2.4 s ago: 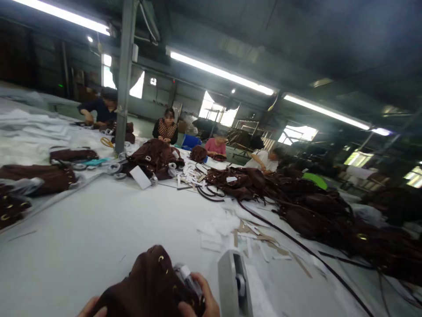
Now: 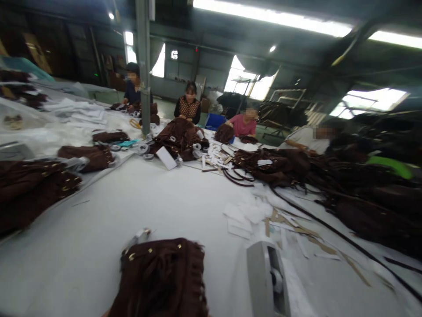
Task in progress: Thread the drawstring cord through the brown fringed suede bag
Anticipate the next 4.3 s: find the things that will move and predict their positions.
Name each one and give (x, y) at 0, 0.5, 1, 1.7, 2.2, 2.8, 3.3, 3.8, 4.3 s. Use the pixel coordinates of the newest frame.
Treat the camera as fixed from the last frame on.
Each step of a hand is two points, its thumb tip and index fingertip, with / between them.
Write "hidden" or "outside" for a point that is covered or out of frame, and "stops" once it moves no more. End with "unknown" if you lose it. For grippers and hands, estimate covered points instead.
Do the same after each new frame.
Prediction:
brown fringed suede bag: hidden hidden (152, 302) (150, 295) (148, 301) (147, 309) outside outside outside

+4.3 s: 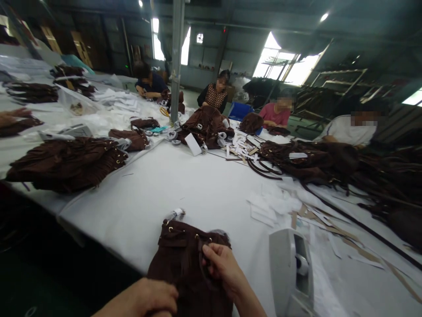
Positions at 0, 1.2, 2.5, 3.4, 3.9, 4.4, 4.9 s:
brown fringed suede bag: (189, 271) (196, 257) (193, 246) (199, 258) (201, 254) (199, 258) (198, 260)
left hand: (172, 300)/(175, 302) (200, 241)/(191, 244) (200, 218)/(201, 217) (217, 226)/(211, 233) (204, 223)/(201, 235) (210, 244)/(203, 252) (217, 244)/(211, 257)
right hand: (203, 243)/(205, 257) (227, 244)/(227, 250) (199, 241)/(207, 255) (215, 257)/(216, 276) (212, 260)/(211, 274) (204, 253)/(202, 274) (204, 262)/(208, 285)

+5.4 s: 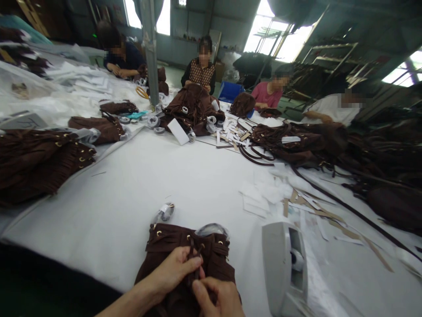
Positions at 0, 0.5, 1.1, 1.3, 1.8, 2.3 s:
left hand: (206, 260)/(202, 264) (209, 277)/(204, 292) (209, 279)/(202, 297) (211, 290)/(205, 302) (201, 285)/(199, 301) (179, 250)/(177, 247)
right hand: (201, 272)/(200, 292) (214, 232)/(210, 242) (216, 230)/(213, 242) (197, 242)/(203, 251) (189, 246)/(196, 257) (189, 251)/(193, 256)

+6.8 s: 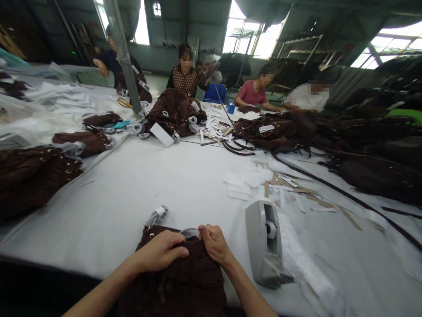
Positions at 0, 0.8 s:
left hand: (188, 249)/(177, 254) (173, 234)/(165, 238)

